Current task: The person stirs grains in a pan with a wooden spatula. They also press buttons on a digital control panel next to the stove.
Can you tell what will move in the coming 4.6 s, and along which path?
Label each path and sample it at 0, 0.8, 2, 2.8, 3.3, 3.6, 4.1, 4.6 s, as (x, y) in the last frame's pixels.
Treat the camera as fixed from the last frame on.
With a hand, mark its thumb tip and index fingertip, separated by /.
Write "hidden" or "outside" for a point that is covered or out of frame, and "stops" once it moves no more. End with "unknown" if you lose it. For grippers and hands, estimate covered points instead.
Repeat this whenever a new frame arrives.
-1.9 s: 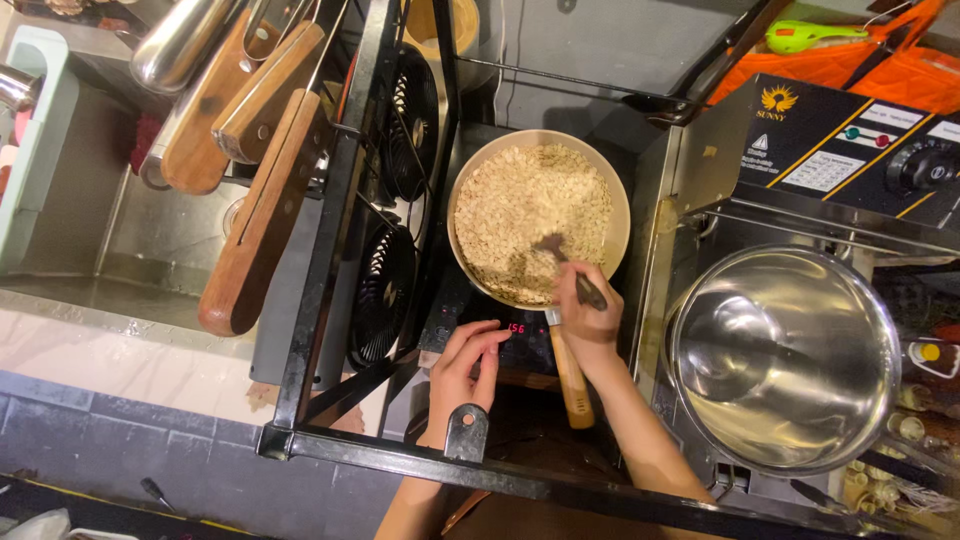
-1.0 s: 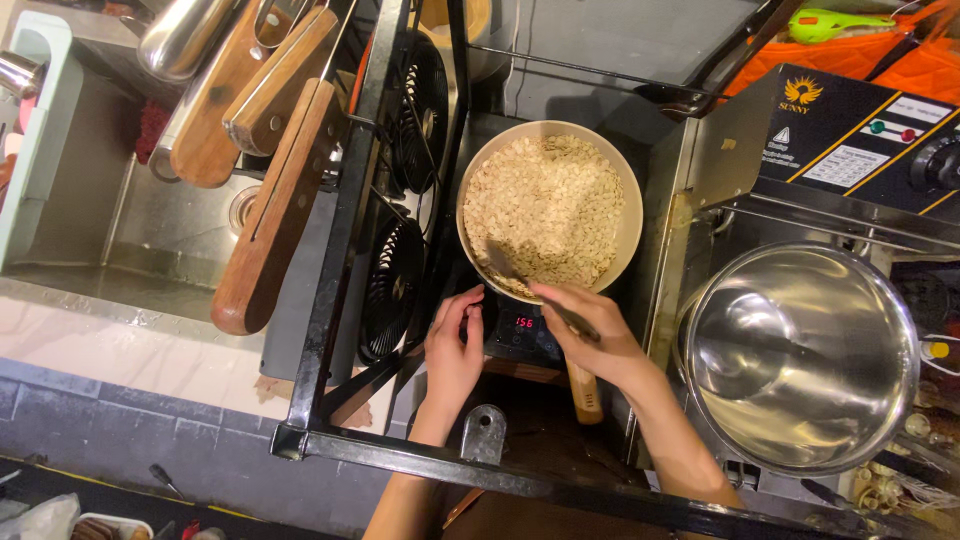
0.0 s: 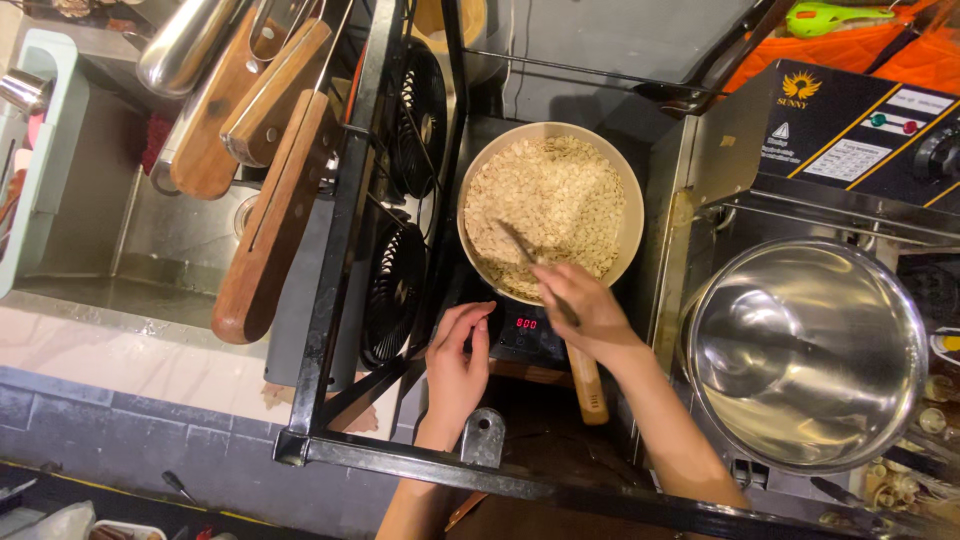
dark wooden spatula: (537, 270) (524, 259) (537, 256) (518, 242) (528, 257) (514, 215) (543, 287) (533, 236)
left hand: (481, 320)/(490, 306) (516, 306)/(515, 270) (499, 302)/(518, 266) (485, 284)/(506, 245) (495, 278)/(524, 250) (479, 255)/(502, 222) (512, 318)/(529, 292) (516, 272)/(521, 235)
right hand: (548, 311)/(530, 272) (569, 339)/(579, 301) (569, 347)/(587, 312) (568, 344)/(589, 337) stops

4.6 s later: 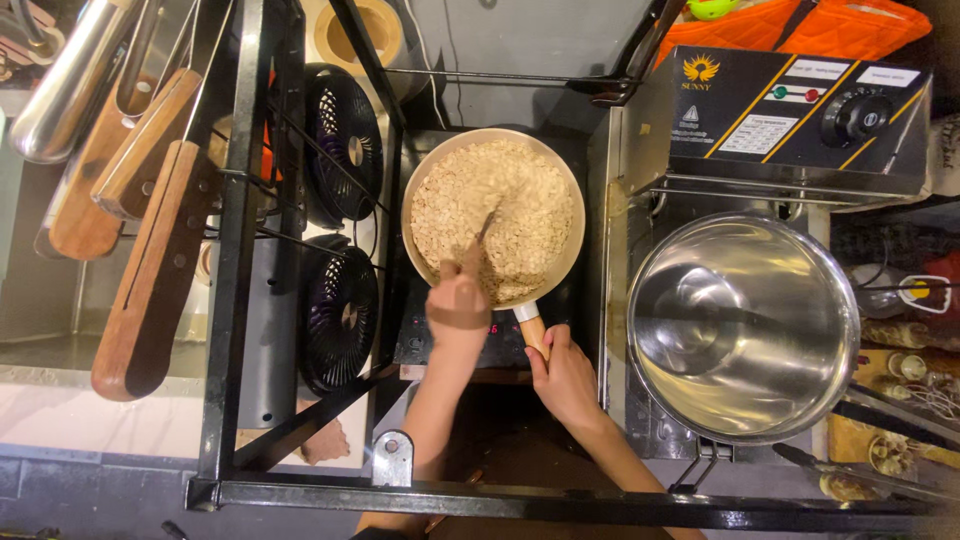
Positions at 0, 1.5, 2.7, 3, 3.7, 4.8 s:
dark wooden spatula: (478, 245) (458, 237) (466, 242) (448, 292) (435, 237) (450, 218)
left hand: (466, 282)/(467, 245) (440, 268)/(447, 243) (448, 269)/(455, 226) (429, 321)/(441, 298) (418, 278)/(427, 250) (431, 254)/(440, 232)
right hand: (530, 349)/(551, 340) (528, 350)/(548, 342) (526, 349)/(547, 340) (527, 349)/(548, 341) (514, 278)/(523, 246) (515, 198)/(539, 158)

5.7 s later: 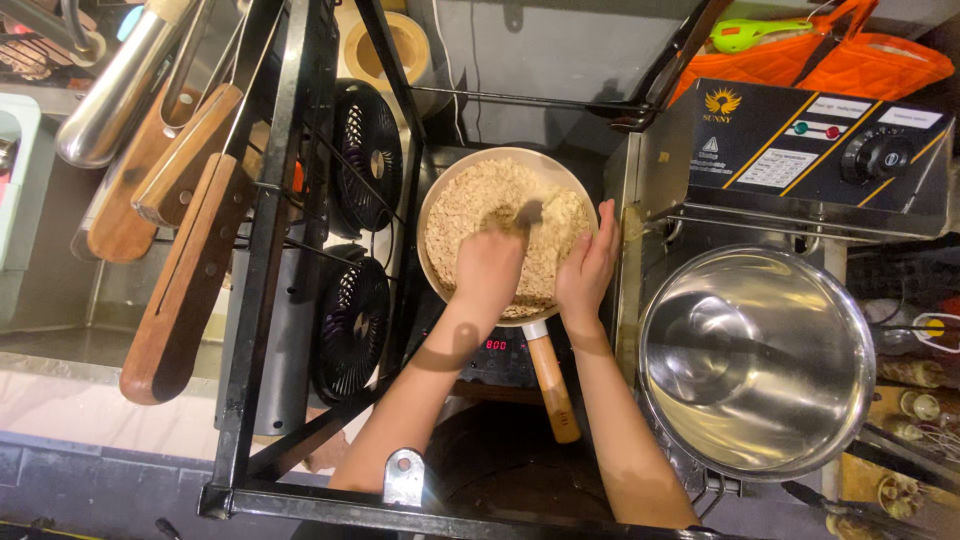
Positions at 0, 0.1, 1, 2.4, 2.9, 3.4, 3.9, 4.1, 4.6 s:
dark wooden spatula: (514, 226) (507, 246) (489, 215) (513, 281) (468, 238) (501, 305) (467, 254) (474, 235) (493, 313)
left hand: (500, 244)/(499, 245) (489, 269)/(492, 268) (469, 253)/(468, 247) (484, 315)/(502, 282) (450, 275)/(457, 242) (488, 338)/(500, 304) (446, 289)/(454, 264) (455, 267)/(465, 242) (465, 342)/(487, 314)
right hand: (587, 231)/(609, 200) (588, 232)/(609, 203) (602, 228)/(608, 203) (615, 231)/(614, 204) (614, 235)/(610, 208) (605, 241)/(601, 216) (607, 243)/(604, 218) (602, 240)/(597, 216) (574, 296)/(574, 269)

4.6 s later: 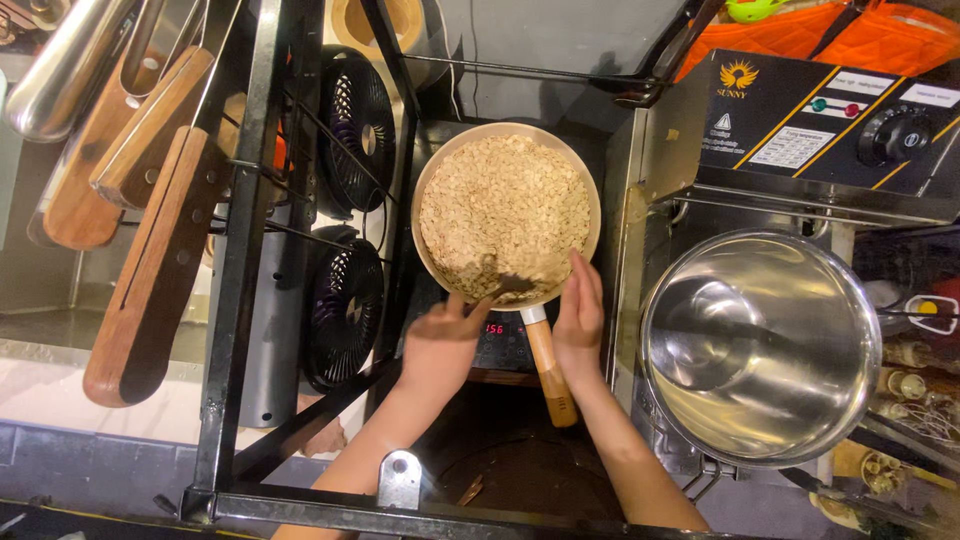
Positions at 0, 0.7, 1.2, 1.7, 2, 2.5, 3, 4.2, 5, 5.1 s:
dark wooden spatula: (489, 297) (470, 204) (472, 296) (522, 249) (482, 227) (474, 267) (486, 234) (465, 221) (496, 257) (472, 245)
left hand: (461, 326)/(483, 298) (453, 237)/(460, 211) (444, 338)/(465, 296) (511, 281)/(521, 246) (465, 261)/(471, 245) (446, 305)/(460, 282) (466, 263)/(479, 230) (444, 266)/(454, 241) (464, 297)/(484, 260) (445, 285)/(460, 253)
right hand: (574, 279)/(574, 252) (563, 297)/(562, 267) (569, 298)/(574, 267) (569, 299)/(572, 268) (570, 299)/(572, 268) (573, 300)/(577, 267) (570, 303)/(575, 268) (529, 358)/(552, 329) (521, 358)/(542, 331) (523, 357)/(543, 332)

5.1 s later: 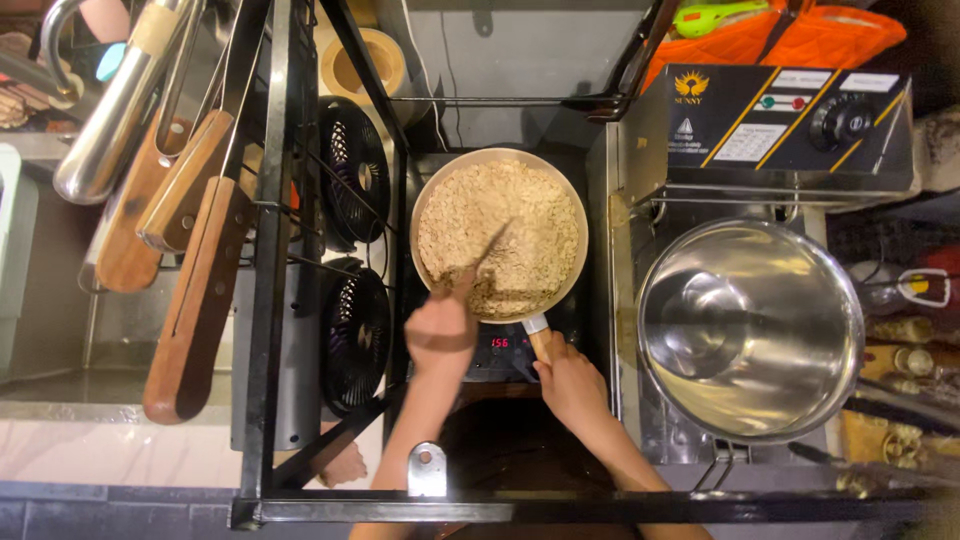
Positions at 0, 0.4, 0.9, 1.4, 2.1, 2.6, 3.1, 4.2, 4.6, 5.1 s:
dark wooden spatula: (478, 262) (465, 242) (505, 275) (461, 230) (504, 276) (453, 227) (469, 303) (470, 224) (474, 307) (496, 246)
left hand: (457, 302)/(468, 272) (449, 282)/(453, 251) (487, 319)/(499, 278) (446, 259)/(452, 236) (491, 307)/(498, 280) (442, 260)/(446, 242) (451, 333)/(461, 308) (460, 262)/(461, 257) (454, 353)/(463, 316) (484, 265)/(489, 235)

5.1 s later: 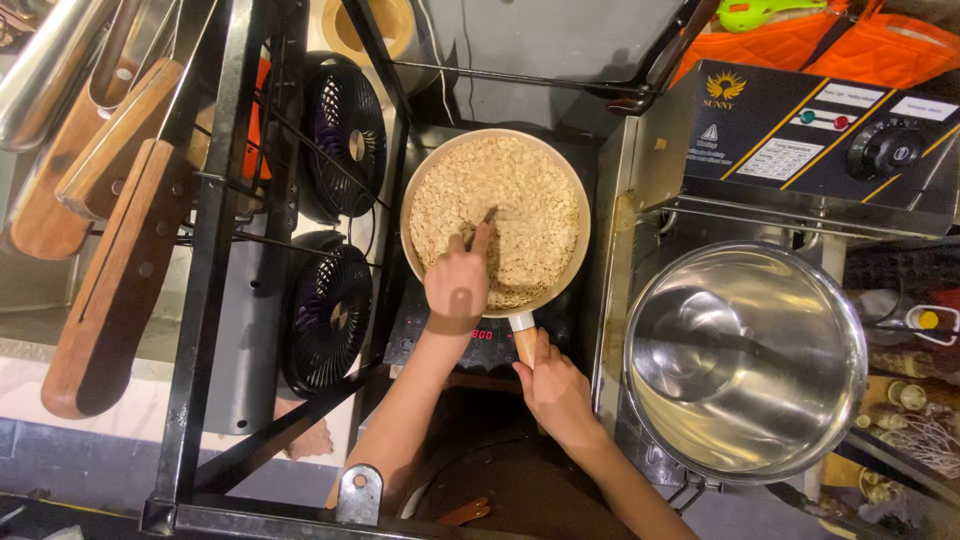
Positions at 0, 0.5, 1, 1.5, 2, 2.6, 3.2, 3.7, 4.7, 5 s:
dark wooden spatula: (483, 234) (434, 214) (437, 298) (437, 260) (474, 265) (446, 248) (454, 248) (451, 249) (483, 270) (510, 287)
left hand: (468, 253)/(477, 222) (421, 248)/(424, 226) (415, 331)/(424, 305) (421, 305)/(430, 263) (456, 294)/(470, 257) (428, 284)/(435, 252) (435, 273)/(443, 251) (421, 290)/(441, 259) (464, 318)/(470, 285) (484, 331)/(499, 297)

